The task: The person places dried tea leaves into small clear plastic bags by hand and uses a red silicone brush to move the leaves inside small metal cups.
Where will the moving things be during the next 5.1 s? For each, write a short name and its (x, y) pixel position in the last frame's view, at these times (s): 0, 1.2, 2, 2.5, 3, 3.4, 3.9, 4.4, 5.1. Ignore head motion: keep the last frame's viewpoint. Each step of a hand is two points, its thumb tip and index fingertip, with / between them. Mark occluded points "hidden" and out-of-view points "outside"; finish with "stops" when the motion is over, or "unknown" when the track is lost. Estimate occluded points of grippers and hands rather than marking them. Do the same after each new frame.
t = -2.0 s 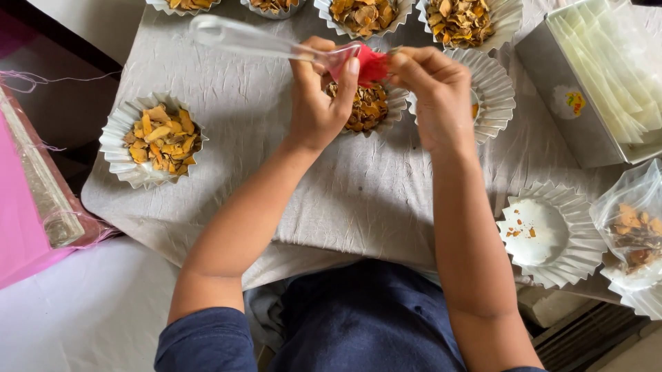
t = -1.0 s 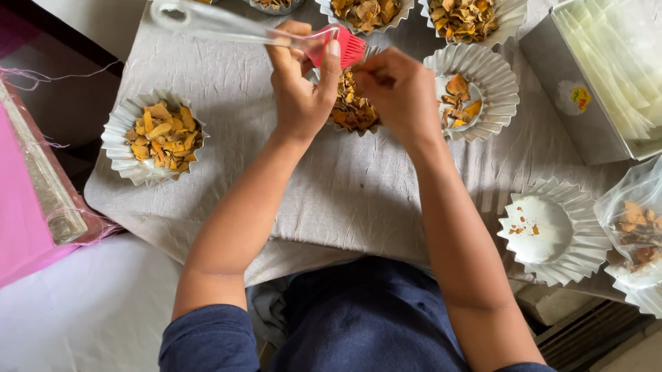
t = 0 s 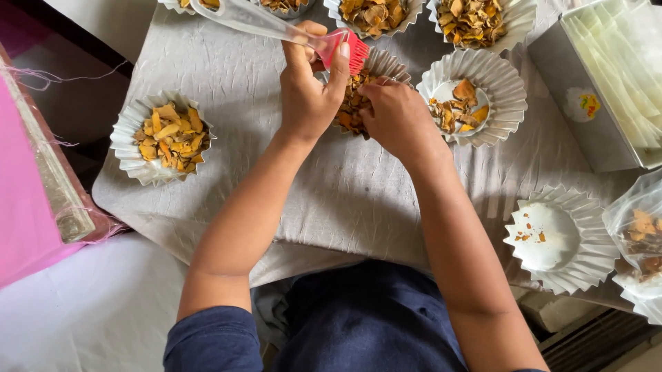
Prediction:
red silicone brush with clear handle: (284, 31) (294, 33) (297, 28) (298, 29) (308, 30) (310, 32) (309, 31) (273, 26) (311, 34)
left hand: (343, 50)/(324, 34) (346, 53)/(326, 36) (337, 42)/(316, 27) (336, 41)/(315, 27) (337, 43)/(316, 25) (341, 46)/(321, 29) (339, 42)/(319, 27) (327, 40)/(306, 25) (349, 51)/(330, 34)
right hand: (365, 110)/(362, 96) (391, 60)/(388, 50) (351, 104)/(355, 81) (368, 93)/(362, 83) (399, 72)/(398, 61) (429, 84)/(443, 66) (366, 115)/(361, 98) (375, 86)/(378, 75) (429, 59)/(434, 48)

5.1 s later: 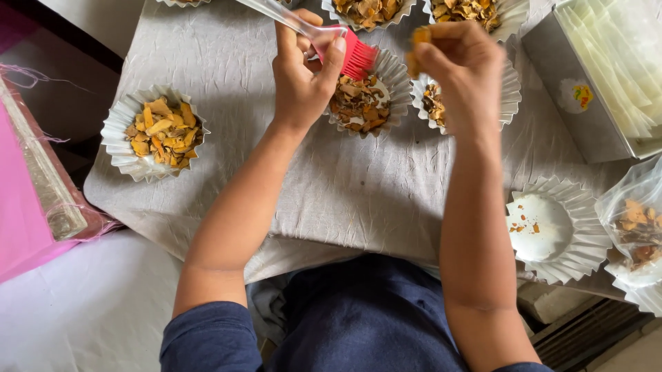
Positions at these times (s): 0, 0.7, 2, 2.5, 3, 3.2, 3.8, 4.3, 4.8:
red silicone brush with clear handle: (302, 27) (297, 24) (300, 27) (292, 26) (281, 23) (302, 28) (298, 25) (298, 26) (305, 28)
left hand: (341, 44)/(321, 26) (327, 32)/(308, 14) (332, 40)/(310, 20) (321, 33)/(298, 11) (329, 40)/(307, 20) (344, 47)/(324, 28) (333, 40)/(312, 21) (333, 39)/(312, 21) (345, 49)/(326, 30)
right hand: (422, 51)/(427, 40) (354, 109)/(351, 79) (444, 88)/(453, 91) (361, 109)/(355, 88) (377, 75)/(374, 68) (382, 64)/(381, 61) (422, 74)/(426, 71) (371, 105)/(374, 111) (382, 69)/(381, 66)

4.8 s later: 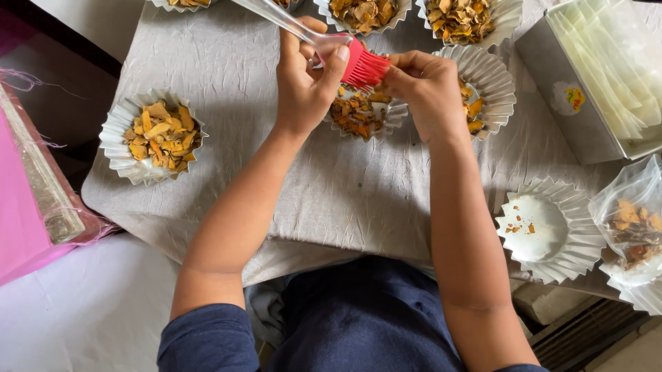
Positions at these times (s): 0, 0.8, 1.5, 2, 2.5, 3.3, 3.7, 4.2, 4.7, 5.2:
red silicone brush with clear handle: (303, 31) (291, 25) (278, 26) (304, 30) (303, 30) (276, 25) (290, 24) (274, 15) stops
left hand: (342, 52)/(324, 32) (324, 40)/(307, 25) (323, 40)/(302, 23) (334, 49)/(318, 29) (330, 44)/(315, 29) (321, 38)/(301, 22) (330, 42)/(311, 26) (321, 42)/(304, 25) (328, 40)/(310, 24) (330, 47)/(313, 30)
right hand: (379, 71)/(378, 69) (347, 111)/(350, 87) (365, 96)/(363, 85) (444, 75)/(444, 72) (351, 134)/(353, 93) (368, 86)/(365, 75) (417, 73)/(416, 61) (345, 115)/(349, 88) (352, 104)/(348, 102) (384, 73)/(379, 64)

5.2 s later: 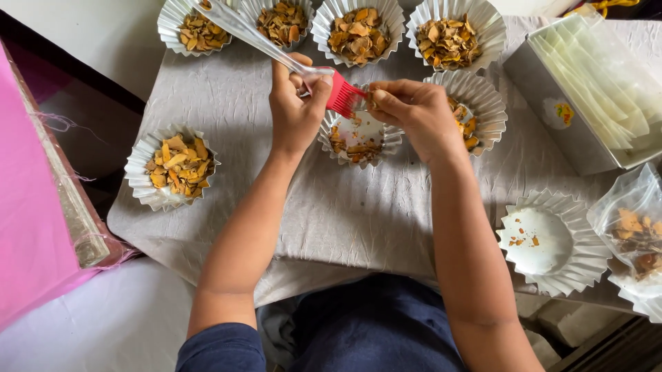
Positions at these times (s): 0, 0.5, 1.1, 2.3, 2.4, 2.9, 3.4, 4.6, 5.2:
red silicone brush with clear handle: (279, 55) (287, 50) (287, 55) (276, 57) (272, 54) (276, 54) (293, 50) (269, 54) (271, 56)
right hand: (378, 98)/(373, 91) (381, 120)/(379, 101) (336, 141)/(351, 126) (384, 99)/(382, 91) (408, 98)/(405, 88) (392, 109)/(402, 90) (359, 130)/(353, 119) (347, 134)/(341, 132) (438, 100)/(436, 90)

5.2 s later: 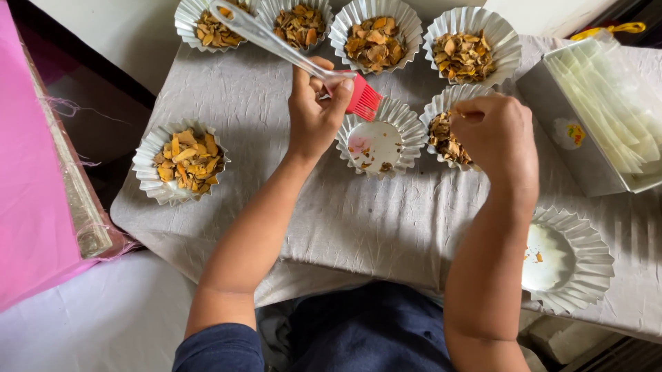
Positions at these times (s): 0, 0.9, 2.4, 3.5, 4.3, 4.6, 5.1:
red silicone brush with clear handle: (295, 58) (365, 80) (326, 71) (301, 67) (299, 60) (295, 60) (296, 65)
fluted metal cup with dried leaves: (469, 127) (469, 127) (469, 127) (483, 133) stops
fluted metal cup with crumbs: (560, 258) (560, 258) (594, 270) (619, 280) stops
left hand: (347, 85)/(332, 70) (381, 126)/(375, 103) (356, 98)/(348, 88) (345, 84)/(336, 76) (338, 80)/(326, 72) (337, 77)/(326, 71) (340, 81)/(333, 77)
right hand: (455, 113)/(453, 103) (409, 143)/(407, 130) (517, 243)/(519, 219) (446, 159)/(441, 139) (351, 136)/(357, 140) (359, 132)/(357, 136) (407, 116)/(409, 112)

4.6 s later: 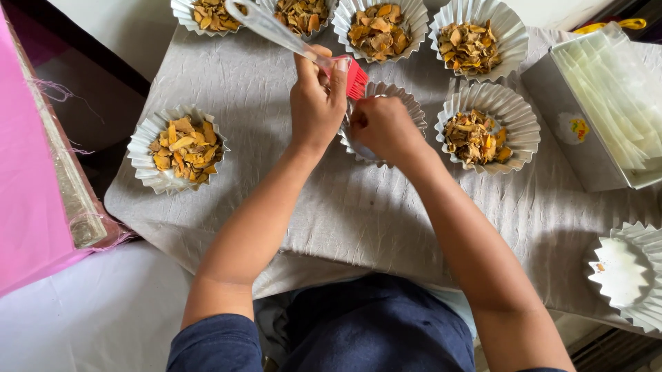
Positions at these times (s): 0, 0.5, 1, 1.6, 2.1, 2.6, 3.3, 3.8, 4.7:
red silicone brush with clear handle: (298, 45) (299, 51) (313, 51) (308, 49) (298, 46) (300, 48) (285, 45) (237, 54) (351, 8)
left hand: (341, 65)/(329, 58) (345, 69)/(337, 65) (348, 70)/(338, 66) (338, 64)/(326, 57) (334, 60)/(324, 54) (339, 64)/(330, 57) (328, 60)/(320, 54) (289, 52)/(280, 41) (333, 32)/(339, 27)
right hand: (361, 123)/(358, 127) (412, 107)/(413, 103) (454, 111)/(439, 103) (356, 128)/(351, 131) (365, 124)/(358, 123) (467, 112)/(464, 109) (391, 158)/(400, 144) (408, 149)/(419, 128) (461, 176)/(464, 164)

